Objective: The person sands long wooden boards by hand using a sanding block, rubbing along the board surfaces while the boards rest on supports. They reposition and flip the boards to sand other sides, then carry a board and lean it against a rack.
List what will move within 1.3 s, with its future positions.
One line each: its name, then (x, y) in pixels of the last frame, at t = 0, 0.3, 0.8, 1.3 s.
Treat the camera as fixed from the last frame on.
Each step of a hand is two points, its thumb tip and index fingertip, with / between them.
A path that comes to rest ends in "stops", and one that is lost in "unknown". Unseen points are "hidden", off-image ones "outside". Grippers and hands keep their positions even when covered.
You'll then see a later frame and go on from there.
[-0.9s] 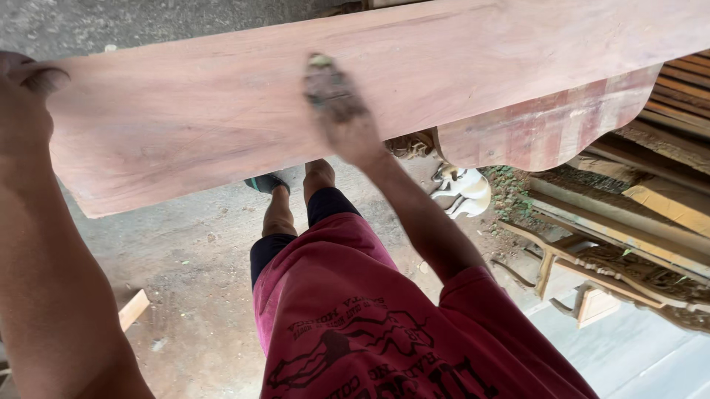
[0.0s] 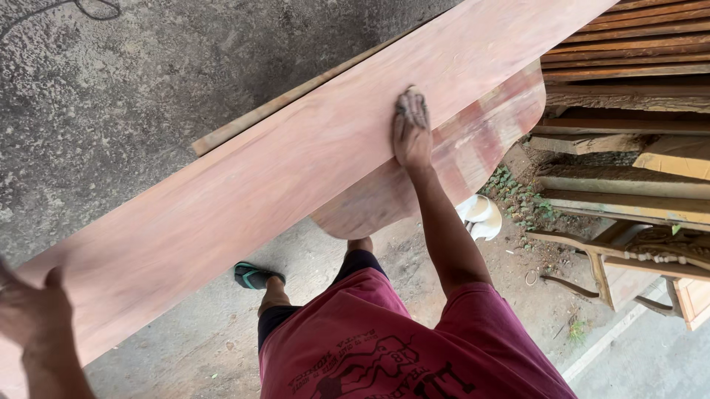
worn sanding block: (412, 107) (380, 130) (381, 123) (491, 58)
left hand: (93, 253)/(37, 248) (301, 149)/(277, 101) (326, 138)/(299, 72) (297, 135)/(271, 94)
right hand: (382, 120)/(385, 104) (389, 140)/(387, 115) (391, 141)/(380, 118) (483, 74)/(481, 55)

